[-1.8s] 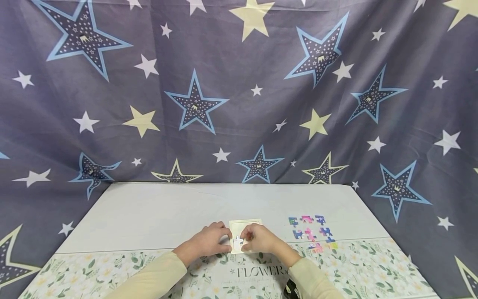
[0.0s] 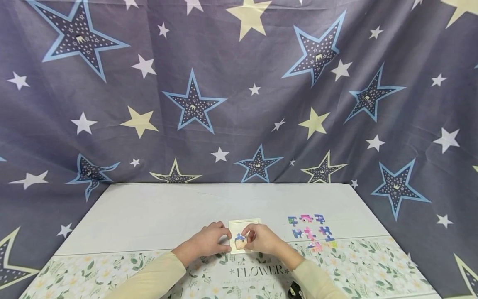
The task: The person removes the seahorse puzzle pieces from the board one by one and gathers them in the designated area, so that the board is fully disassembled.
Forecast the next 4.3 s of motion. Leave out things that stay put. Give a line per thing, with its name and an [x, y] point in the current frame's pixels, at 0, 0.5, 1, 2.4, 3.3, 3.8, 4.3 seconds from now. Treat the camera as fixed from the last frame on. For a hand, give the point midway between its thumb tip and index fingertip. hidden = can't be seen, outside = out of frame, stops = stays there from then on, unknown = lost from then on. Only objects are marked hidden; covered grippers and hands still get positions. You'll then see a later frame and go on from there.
blue and peach puzzle piece: [240, 241] [246, 240] [254, 239] [280, 243] [295, 245] [301, 246] [303, 246]
right hand: [239, 241] [246, 238] [253, 237] [278, 242] [292, 245] [298, 248] [299, 248]

